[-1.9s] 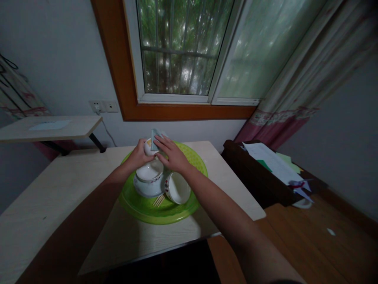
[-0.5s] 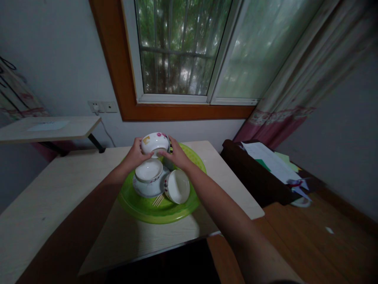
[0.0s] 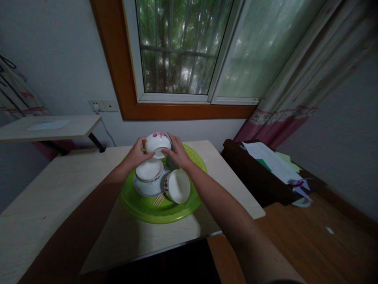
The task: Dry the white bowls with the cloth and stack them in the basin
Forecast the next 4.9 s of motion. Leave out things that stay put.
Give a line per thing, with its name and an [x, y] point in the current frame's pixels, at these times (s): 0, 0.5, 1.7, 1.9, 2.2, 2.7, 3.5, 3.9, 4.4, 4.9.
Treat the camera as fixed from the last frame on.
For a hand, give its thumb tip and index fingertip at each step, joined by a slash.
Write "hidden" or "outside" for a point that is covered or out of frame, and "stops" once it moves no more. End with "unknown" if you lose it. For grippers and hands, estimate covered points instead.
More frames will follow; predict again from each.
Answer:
white bowl with floral pattern: [158, 145] [153, 146] [157, 144] [158, 145] [156, 145] [153, 145] [157, 147] [153, 145] [149, 143] [147, 142]
grey-blue cloth: [171, 143] [158, 139] [172, 142] [171, 142] [167, 139] [160, 140] [171, 146] [166, 145] [156, 142] [152, 146]
left hand: [155, 153]/[149, 140] [155, 155]/[148, 143] [153, 150]/[147, 140] [154, 151]/[149, 140] [155, 153]/[149, 139] [155, 154]/[150, 141] [150, 152]/[151, 142] [145, 148]/[146, 138] [142, 145]/[143, 137] [143, 145]/[143, 138]
right hand: [162, 149]/[166, 133] [160, 155]/[156, 138] [164, 147]/[168, 136] [165, 146]/[167, 135] [163, 148]/[164, 133] [159, 150]/[157, 136] [166, 143]/[165, 137] [168, 142]/[163, 139] [157, 153]/[152, 141] [157, 155]/[153, 140]

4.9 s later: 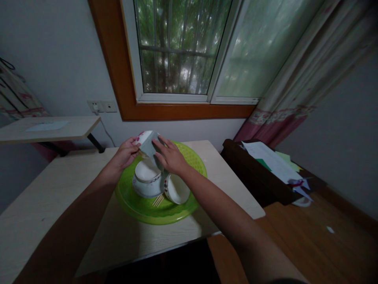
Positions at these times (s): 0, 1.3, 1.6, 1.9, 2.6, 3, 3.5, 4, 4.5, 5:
white bowl with floral pattern: [146, 142] [146, 141] [148, 142] [151, 145] [158, 146] [155, 147] [154, 147] [153, 147] [154, 147] [151, 143]
grey-blue cloth: [152, 146] [153, 148] [157, 149] [163, 150] [166, 155] [164, 152] [163, 151] [165, 153] [164, 151] [165, 155]
left hand: [142, 146]/[143, 138] [141, 144]/[141, 137] [142, 145]/[140, 138] [144, 147]/[144, 139] [148, 147]/[149, 138] [154, 152]/[148, 137] [153, 156]/[148, 140] [153, 155]/[144, 139] [154, 158]/[147, 141] [149, 150]/[139, 136]
right hand: [156, 155]/[152, 140] [158, 154]/[156, 136] [160, 149]/[159, 137] [160, 147]/[163, 136] [166, 143]/[164, 139] [161, 148]/[164, 137] [157, 152]/[163, 136] [163, 148]/[163, 137] [159, 150]/[163, 139] [163, 148]/[161, 144]

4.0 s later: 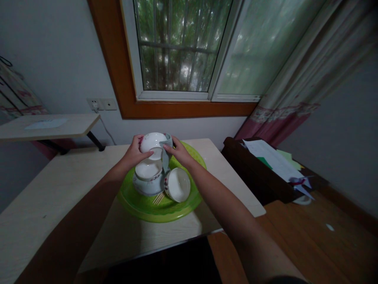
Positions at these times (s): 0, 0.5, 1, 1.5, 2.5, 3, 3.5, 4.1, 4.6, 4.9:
left hand: [153, 153]/[145, 137] [155, 156]/[147, 139] [149, 148]/[139, 134] [153, 150]/[143, 136] [155, 154]/[147, 140] [155, 155]/[148, 141] [155, 153]/[147, 140] [152, 150]/[143, 139] [156, 158]/[151, 143] [156, 157]/[150, 143]

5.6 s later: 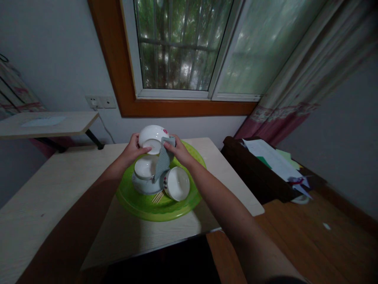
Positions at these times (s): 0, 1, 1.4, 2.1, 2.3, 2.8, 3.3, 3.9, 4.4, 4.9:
white bowl with floral pattern: [154, 140] [156, 145] [154, 146] [155, 148] stops
left hand: [151, 149]/[144, 136] [154, 150]/[149, 140] [152, 148]/[150, 137] [153, 150]/[153, 141] [154, 151]/[154, 141] [154, 150]/[153, 140] [153, 151]/[153, 137] [151, 150]/[150, 135] [152, 152]/[146, 140] [150, 151]/[142, 140]
right hand: [164, 143]/[166, 138] [165, 141]/[173, 136] [167, 139]/[167, 140] [156, 150]/[161, 135] [158, 147]/[164, 133] [158, 154]/[164, 133] [162, 149]/[167, 131] [164, 145]/[171, 128] [156, 154]/[168, 130] [164, 149]/[172, 128]

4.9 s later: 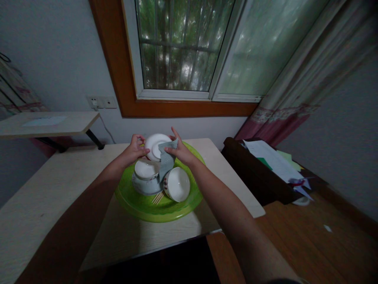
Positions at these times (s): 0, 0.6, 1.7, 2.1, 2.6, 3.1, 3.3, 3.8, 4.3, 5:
right hand: [165, 149]/[172, 128] [158, 150]/[169, 130] [160, 147]/[169, 131] [163, 151]/[170, 131] [157, 151]/[167, 132] [163, 149]/[170, 129] [160, 156]/[167, 131] [159, 146]/[168, 133] [161, 153]/[167, 131] [163, 144]/[170, 131]

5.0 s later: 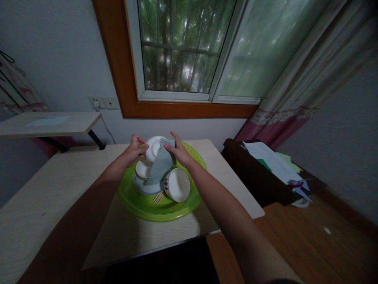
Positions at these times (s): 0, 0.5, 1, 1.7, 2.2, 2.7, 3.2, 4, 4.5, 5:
grey-blue cloth: [162, 162] [161, 161] [161, 162] [163, 159] [162, 157] [167, 153] [164, 143] stops
left hand: [150, 146]/[141, 141] [150, 146]/[141, 142] [148, 145]/[139, 141] [154, 156]/[151, 139] [154, 153]/[146, 138] [156, 155]/[148, 138] [157, 156]/[153, 140] stops
right hand: [164, 145]/[171, 132] [156, 157]/[166, 135] [163, 146]/[168, 133] [160, 152]/[166, 131] [166, 142]/[170, 139] [172, 138]/[172, 139] [161, 146]/[162, 138] [164, 146]/[165, 139] [161, 147]/[165, 139] [162, 148]/[165, 141]

